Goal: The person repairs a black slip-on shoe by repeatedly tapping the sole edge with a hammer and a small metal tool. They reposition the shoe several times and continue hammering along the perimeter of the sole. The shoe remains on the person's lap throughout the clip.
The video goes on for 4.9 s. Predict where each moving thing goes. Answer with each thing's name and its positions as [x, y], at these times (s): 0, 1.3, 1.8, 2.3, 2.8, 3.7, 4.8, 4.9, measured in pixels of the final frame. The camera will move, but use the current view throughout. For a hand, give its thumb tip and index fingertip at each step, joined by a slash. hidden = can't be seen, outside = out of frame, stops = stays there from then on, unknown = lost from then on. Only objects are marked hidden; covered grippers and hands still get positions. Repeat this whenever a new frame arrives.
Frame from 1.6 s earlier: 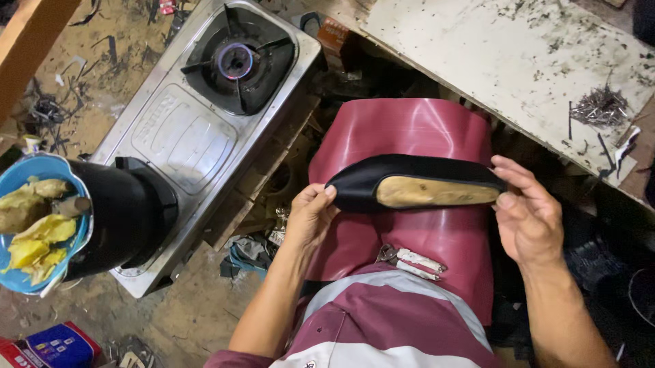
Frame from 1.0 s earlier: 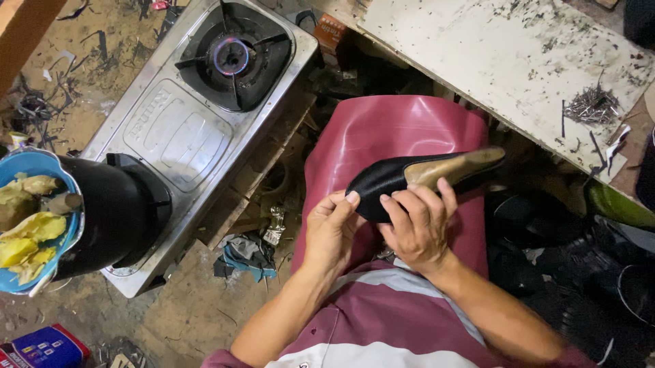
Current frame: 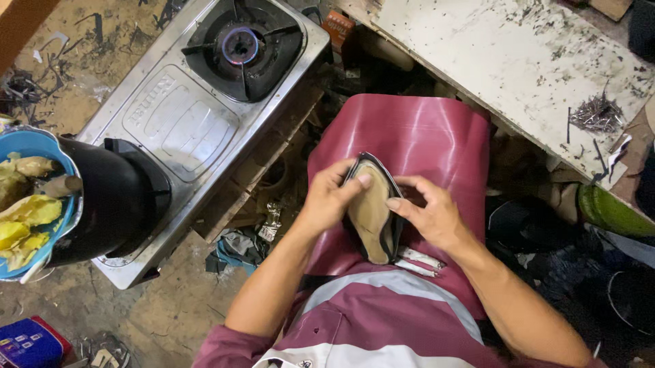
black slip-on shoe on a wooden last: [374, 208] [388, 225] [405, 250] [432, 263] [420, 252] [403, 251] [381, 203] [389, 195]
metal lasting pliers with white handles: [412, 262] [461, 260] [456, 261] [489, 276] [457, 254] [440, 257] [455, 312] [455, 312]
left hand: [366, 177]/[371, 166] [389, 194]/[392, 178] [413, 230]/[419, 213] [430, 256]/[441, 234] [424, 240]/[439, 208] [406, 217]/[412, 198] [357, 178]/[360, 144] [354, 172]/[352, 132]
right hand: [392, 214]/[392, 198] [455, 266]/[447, 250] [452, 261]/[433, 266] [464, 277]/[480, 300] [455, 255]/[456, 253] [428, 255]/[431, 271] [443, 271]/[445, 253] [466, 253]/[447, 236]

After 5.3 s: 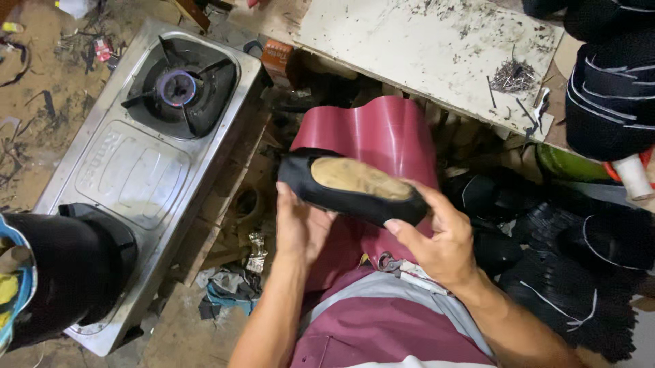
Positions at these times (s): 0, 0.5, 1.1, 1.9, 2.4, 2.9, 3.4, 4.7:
black slip-on shoe on a wooden last: [353, 188] [360, 211] [373, 217] [378, 257] [377, 260] [385, 264] [366, 247] [361, 175]
metal lasting pliers with white handles: [409, 271] [409, 271] [409, 271] [409, 271] [409, 271] [409, 271] [409, 271] [416, 169]
left hand: [282, 178]/[313, 160] [315, 181]/[340, 176] [329, 182]/[356, 182] [345, 229]/[352, 210] [337, 230]/[336, 233] [342, 235]/[383, 223] [316, 226]/[386, 217] [390, 182]/[380, 171]
right hand: [393, 226]/[407, 186] [382, 271]/[381, 211] [392, 254]/[386, 254] [416, 231]/[412, 223] [420, 229]/[419, 222] [422, 235]/[417, 230] [420, 223]/[412, 205] [422, 192]/[417, 192]

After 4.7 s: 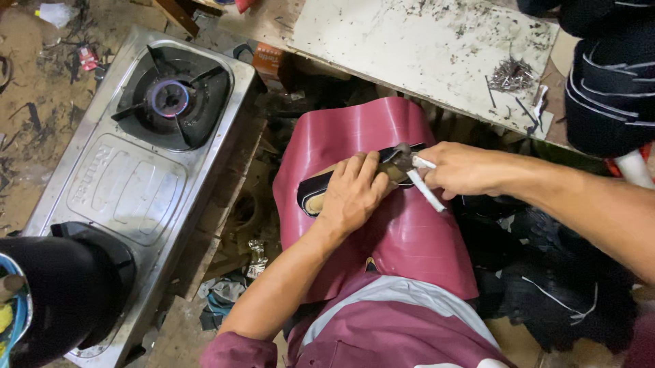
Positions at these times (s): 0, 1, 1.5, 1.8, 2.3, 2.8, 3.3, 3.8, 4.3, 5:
black slip-on shoe on a wooden last: [360, 179] [360, 176] [363, 173] [351, 184] [353, 164] [357, 162] [357, 159] [359, 160] [369, 161] [361, 162]
metal lasting pliers with white handles: [417, 172] [433, 163] [410, 182] [435, 187] [367, 223] [350, 228] [342, 218] [354, 222] [379, 223] [354, 223]
left hand: [389, 184]/[379, 174] [385, 185]/[384, 169] [388, 185]/[387, 168] [407, 175]/[403, 146] [323, 197]/[311, 176] [328, 216]/[322, 191] [325, 207]/[319, 183] [324, 210]/[320, 185] [333, 222]/[333, 199] [330, 218]/[327, 194]
right hand: [421, 193]/[416, 193] [426, 175]/[420, 158] [409, 196]/[413, 200] [427, 193]/[422, 190] [365, 225]/[361, 230] [356, 234]/[346, 212] [357, 219]/[351, 196] [362, 227]/[349, 219] [384, 229]/[379, 208] [363, 230]/[351, 203]

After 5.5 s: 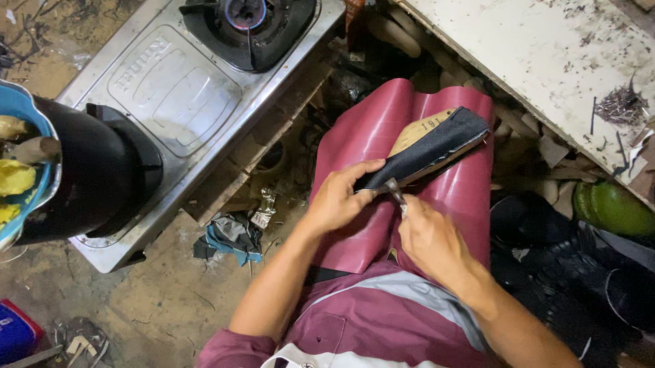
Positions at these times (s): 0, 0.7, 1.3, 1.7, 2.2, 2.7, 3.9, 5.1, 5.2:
black slip-on shoe on a wooden last: [425, 147] [426, 149] [434, 221] [397, 190] [414, 213] [421, 220] [406, 213] [442, 227] [443, 228]
metal lasting pliers with white handles: [400, 202] [404, 201] [501, 203] [449, 271] [490, 242] [472, 253] [562, 184] [486, 231] [489, 230]
left hand: [371, 190]/[380, 159] [375, 187]/[382, 147] [362, 200]/[374, 171] [346, 157]/[372, 142] [350, 176]/[372, 137] [433, 218]/[424, 169] [417, 199]/[412, 167] [456, 205]/[455, 171] [458, 210]/[456, 172]
right hand: [402, 218]/[400, 200] [409, 205]/[416, 203] [487, 218]/[461, 206] [432, 251]/[462, 239] [458, 249]/[457, 220] [461, 256]/[450, 253] [555, 186]/[543, 182] [484, 246]/[470, 210] [482, 247]/[474, 232]

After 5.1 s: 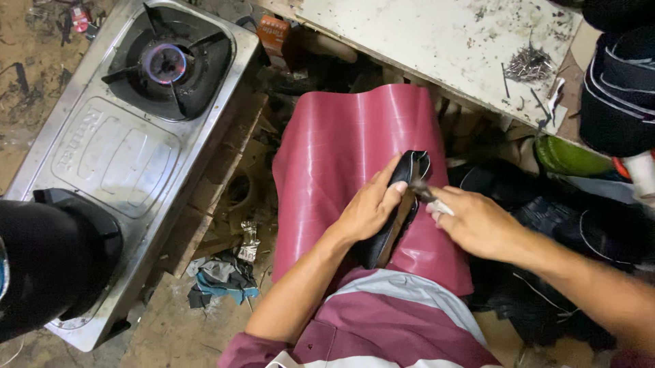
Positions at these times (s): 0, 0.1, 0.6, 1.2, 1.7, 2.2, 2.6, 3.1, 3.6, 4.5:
black slip-on shoe on a wooden last: [397, 210] [398, 211] [397, 210] [396, 209] [396, 210] [396, 211] [400, 212] [406, 211] [402, 217] [403, 221]
metal lasting pliers with white handles: [435, 202] [439, 201] [445, 183] [431, 187] [434, 188] [437, 185] [442, 184] [448, 187] [451, 191] [449, 200]
left hand: [402, 186]/[397, 154] [405, 189]/[397, 155] [408, 190]/[397, 155] [401, 180]/[404, 152] [404, 179]/[409, 156] [407, 176]/[413, 157] [413, 181]/[412, 158] [418, 188]/[417, 167] [419, 187]/[419, 162] [421, 190]/[417, 160]
right hand: [436, 217]/[416, 187] [436, 218]/[428, 206] [450, 200]/[424, 170] [460, 197]/[431, 158] [462, 195]/[440, 162] [462, 191]/[444, 161] [467, 193]/[447, 166] [459, 211]/[447, 195] [452, 212]/[431, 181] [451, 221]/[437, 188]

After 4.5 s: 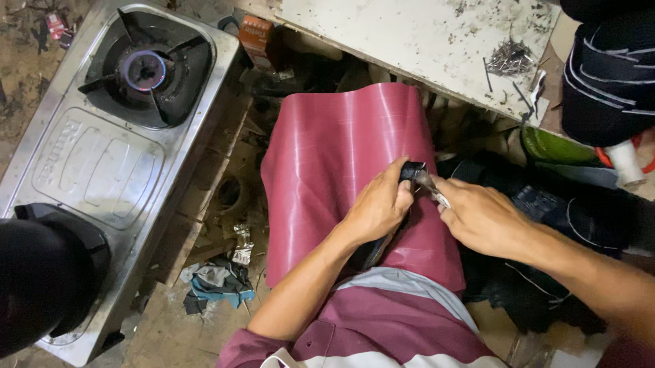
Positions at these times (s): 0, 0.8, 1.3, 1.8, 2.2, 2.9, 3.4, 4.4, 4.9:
black slip-on shoe on a wooden last: [391, 218] [391, 221] [384, 221] [391, 226] [386, 226] [391, 231] [388, 232] [382, 232] [370, 234]
metal lasting pliers with white handles: [436, 194] [435, 202] [418, 203] [434, 206] [420, 209] [440, 224] [436, 223] [413, 225] [391, 239]
left hand: [408, 186]/[403, 156] [407, 187]/[410, 166] [401, 177]/[406, 165] [405, 193]/[407, 170] [400, 187]/[406, 172] [405, 204]/[407, 178] [402, 204]/[405, 176] [388, 204]/[397, 186] [360, 204]/[374, 188]
right hand: [438, 215]/[423, 183] [430, 220]/[422, 187] [426, 214]/[432, 176] [435, 230]/[423, 195] [431, 220]/[432, 182] [430, 236]/[429, 242] [434, 233]/[432, 241] [411, 235]/[417, 235] [397, 256]/[395, 231]

